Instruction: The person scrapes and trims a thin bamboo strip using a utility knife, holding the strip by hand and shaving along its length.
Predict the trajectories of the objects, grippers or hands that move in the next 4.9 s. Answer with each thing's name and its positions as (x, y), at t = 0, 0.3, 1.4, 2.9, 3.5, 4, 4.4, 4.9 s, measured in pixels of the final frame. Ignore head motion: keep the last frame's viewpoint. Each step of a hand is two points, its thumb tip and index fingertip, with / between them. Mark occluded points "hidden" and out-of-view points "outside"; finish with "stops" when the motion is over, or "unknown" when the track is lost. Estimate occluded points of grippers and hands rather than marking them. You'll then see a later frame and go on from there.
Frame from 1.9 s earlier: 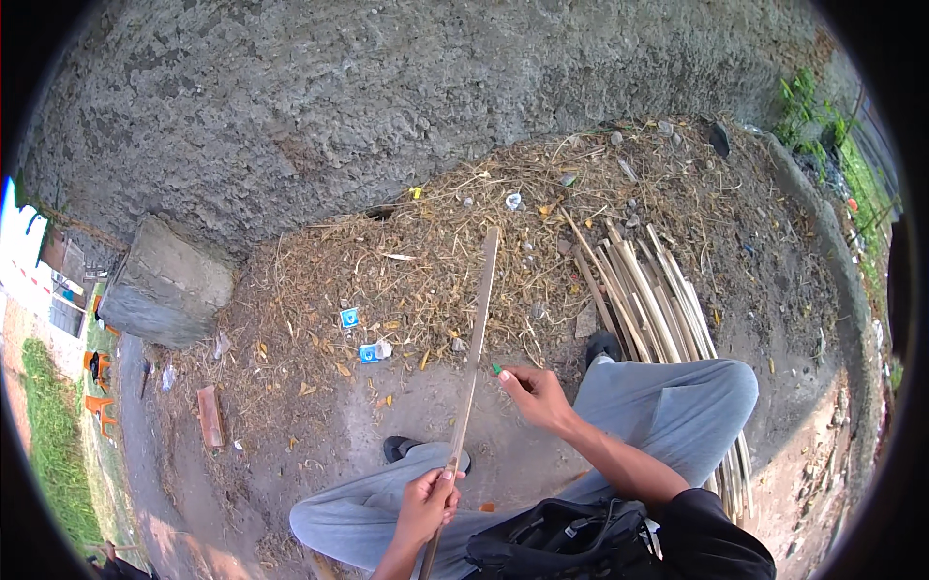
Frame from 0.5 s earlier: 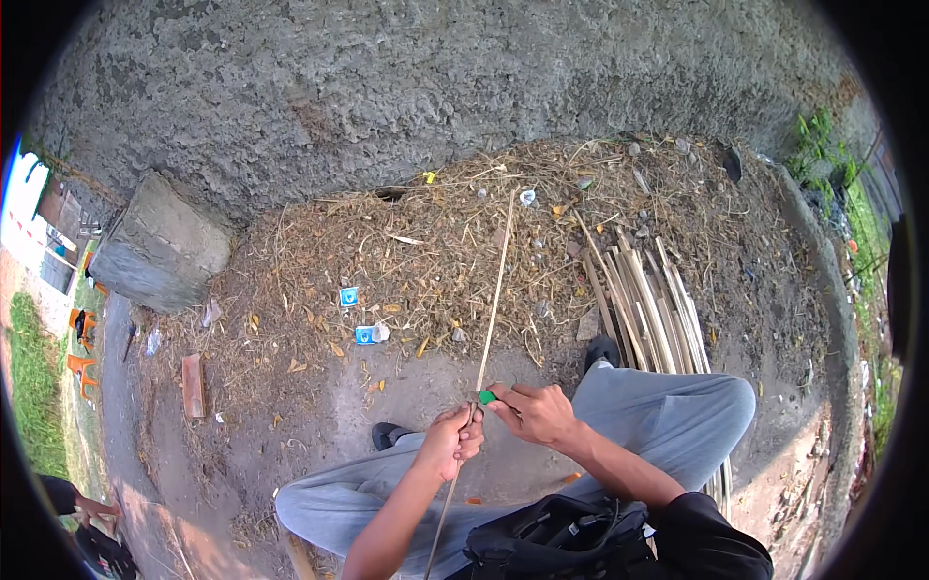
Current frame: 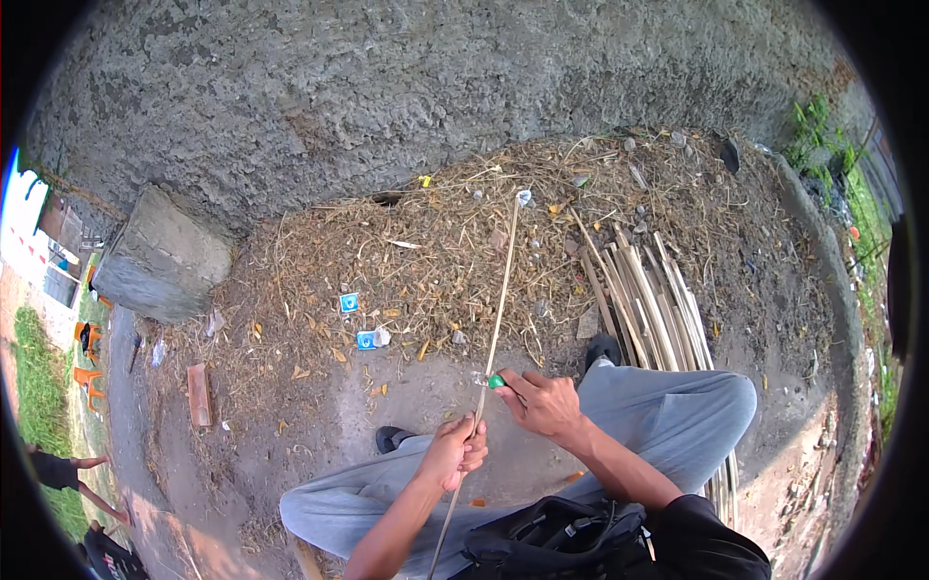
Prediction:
thin bamboo strip: (483, 391) (509, 401) (478, 380) (510, 408) (497, 423) (445, 418) (456, 391) (476, 367)
green utility knife: (501, 384) (547, 333) (493, 404) (545, 334) (546, 323) (566, 335) (511, 362) (501, 390)
left hand: (469, 414)/(481, 432) (478, 452)/(486, 471) (455, 427)/(469, 444) (472, 489)/(482, 505) (439, 528)/(442, 554) (414, 526)/(421, 549) (438, 466)/(445, 467) (467, 435)/(456, 418)
right hand: (502, 389)/(508, 374) (547, 338)/(552, 327) (495, 412)/(493, 397) (543, 339)/(545, 330) (544, 329)/(548, 317) (561, 319)/(559, 324) (513, 368)/(510, 369) (499, 395)/(496, 382)

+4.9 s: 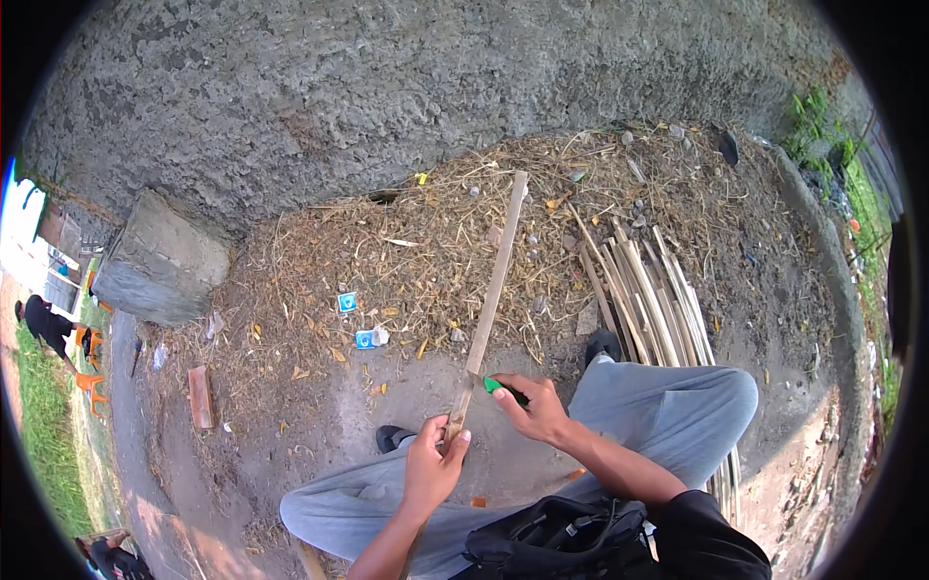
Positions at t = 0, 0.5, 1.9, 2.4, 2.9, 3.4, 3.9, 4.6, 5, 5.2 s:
thin bamboo strip: (473, 365) (471, 370) (473, 375) (471, 373) (498, 387) (495, 396) (489, 426) (482, 443) stops
green utility knife: (499, 389) (499, 390) (490, 404) (490, 400) (535, 338) (533, 336) (539, 328) (535, 332) (530, 335) (526, 337)
left hand: (466, 434)/(454, 417) (468, 425)/(470, 417) (467, 422)/(477, 420) (472, 424)/(481, 423) (476, 471)/(485, 467) (451, 510)/(460, 509) (440, 544)/(447, 558) (437, 547)/(436, 574) stops
right hand: (496, 394)/(494, 381) (496, 398)/(494, 384) (489, 412)/(491, 398) (491, 408)/(493, 392) (532, 344)/(537, 334) (528, 343)/(533, 332) (540, 330)/(544, 322) (536, 336)/(542, 329) (528, 341)/(535, 335) (524, 342)/(531, 335)

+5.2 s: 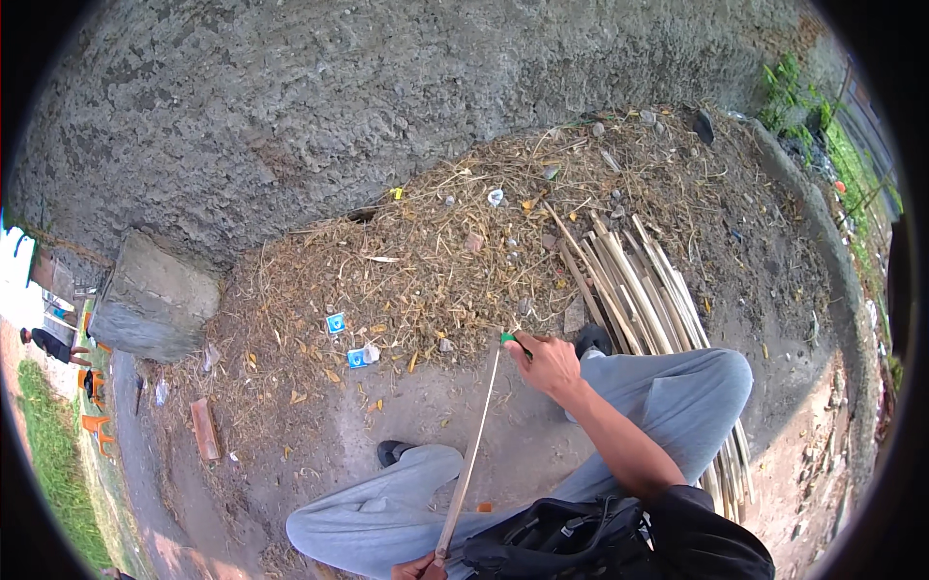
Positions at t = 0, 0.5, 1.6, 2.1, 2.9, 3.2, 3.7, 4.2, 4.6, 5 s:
thin bamboo strip: (475, 449) (449, 442) (449, 388) (448, 392) (455, 395) (456, 395) (495, 405) (500, 432) (467, 410) (461, 395)
green utility knife: (511, 341) (531, 328) (477, 400) (468, 413) (473, 413) (473, 412) (523, 334) (545, 306) (504, 361) (477, 414)
left hand: (437, 559)/outside (423, 556)/(437, 568) (437, 429)/(456, 437) (438, 428)/(452, 441) (446, 430)/(462, 445) (448, 431)/(463, 445) (472, 467)/(483, 484) (454, 524)/(458, 546) (448, 482)/(460, 495) (448, 434)/(462, 446)
right hand: (509, 346)/(517, 338) (533, 327)/(537, 324) (476, 410)/(478, 389) (470, 425)/(467, 405) (474, 423)/(475, 408) (474, 419)/(476, 403) (521, 340)/(527, 329) (543, 312)/(547, 305) (508, 361)/(510, 363) (477, 423)/(477, 407)

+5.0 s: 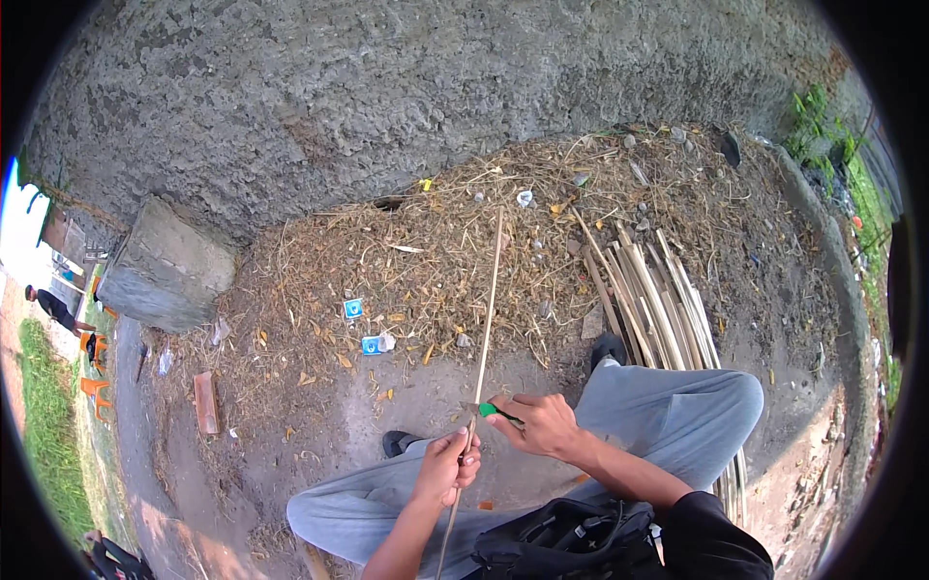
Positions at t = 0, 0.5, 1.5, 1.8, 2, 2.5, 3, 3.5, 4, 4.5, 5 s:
thin bamboo strip: (479, 391) (478, 392) (499, 412) (494, 416) (499, 419) (497, 435) (494, 439) (494, 438) (490, 436) (461, 410) (475, 382)
green utility knife: (493, 412) (492, 405) (525, 363) (526, 354) (533, 340) (549, 324) (541, 333) (536, 336) (544, 333) (516, 359) (499, 388)
left hand: (462, 429)/(475, 443) (462, 438)/(476, 455) (478, 473)/(489, 489) (467, 497)/(479, 510) (463, 509)/(467, 530) (441, 542)/(441, 566) (442, 546)/(444, 567) (447, 544)/(447, 563) (435, 550)/(436, 577) (442, 485)/(458, 487) (460, 417)/(474, 422)
right hand: (493, 421)/(494, 405) (490, 417)/(493, 401) (521, 369)/(527, 359) (520, 361)/(526, 352) (531, 349)/(536, 342) (549, 331)/(554, 325) (538, 341)/(544, 333) (535, 341)/(541, 340) (544, 335)/(546, 340) (515, 363)/(517, 359) (498, 395)/(496, 382)

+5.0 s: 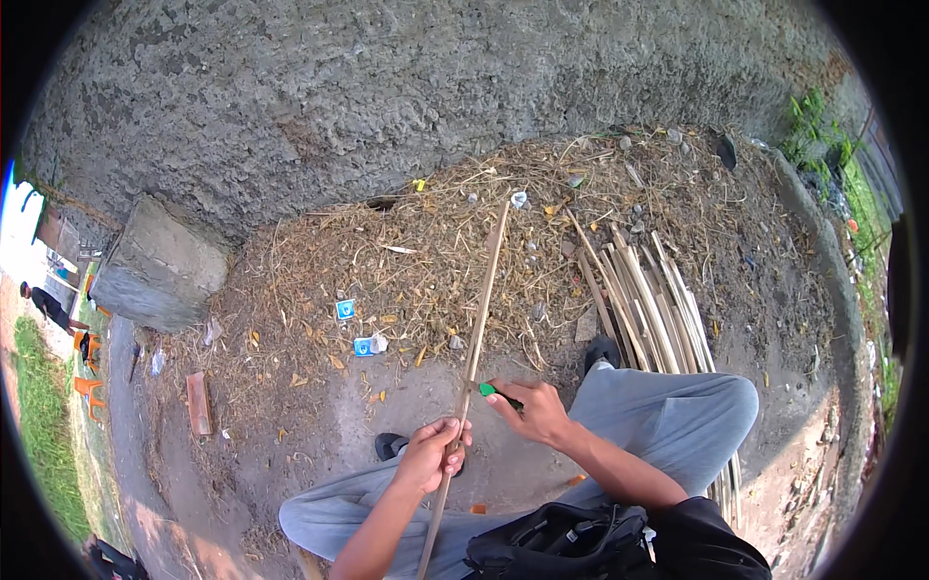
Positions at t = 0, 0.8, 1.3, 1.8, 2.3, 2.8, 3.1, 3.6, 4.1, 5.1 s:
thin bamboo strip: (469, 386) (470, 395) (494, 411) (487, 425) (476, 440) (477, 447) (477, 451) (475, 455) (423, 437) (464, 398)
green utility knife: (493, 391) (484, 403) (526, 344) (526, 337) (520, 335) (525, 339) (521, 343) (526, 337) (525, 338) (477, 415)
left hand: (454, 421)/(468, 426) (456, 427)/(472, 437) (463, 473)/(479, 484) (447, 532)/(461, 544) (428, 555)/(440, 569) (429, 552)/(445, 565) (434, 554)/(448, 571) (428, 568)/outside (398, 548)/(413, 563) (448, 438)/(464, 450)
right hand: (492, 399)/(491, 385) (485, 412)/(489, 395) (517, 359)/(523, 348) (521, 344)/(527, 333) (517, 342)/(524, 330) (520, 349)/(527, 337) (519, 353)/(528, 345) (527, 343)/(534, 337) (523, 344)/(529, 335) (478, 422)/(480, 407)

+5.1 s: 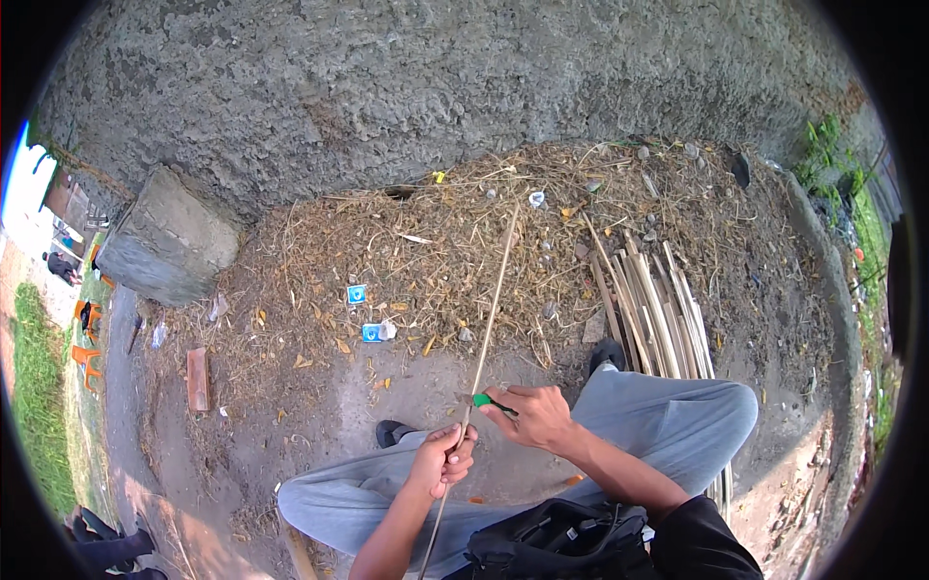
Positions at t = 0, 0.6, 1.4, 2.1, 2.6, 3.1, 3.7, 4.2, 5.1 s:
thin bamboo strip: (476, 386) (499, 403) (471, 408) (473, 381) (477, 384) (476, 381) (476, 384) (493, 384) (535, 430)
green utility knife: (488, 403) (534, 348) (547, 326) (492, 396) (490, 402) (489, 403) (492, 402) (515, 361) (593, 303)
left hand: (457, 425)/(472, 438) (471, 452)/(484, 467) (430, 493)/(447, 504) (455, 419)/(471, 430) (460, 417)/(475, 430) (460, 419)/(475, 432) (462, 422)/(476, 435) (466, 442)/(479, 459) (426, 557)/outside
right hand: (489, 410)/(491, 395) (528, 355)/(536, 346) (545, 331)/(550, 326) (492, 404)/(493, 390) (490, 411)/(492, 397) (490, 413)/(494, 398) (489, 408)/(493, 393) (512, 368)/(518, 352) (590, 306)/(593, 312)

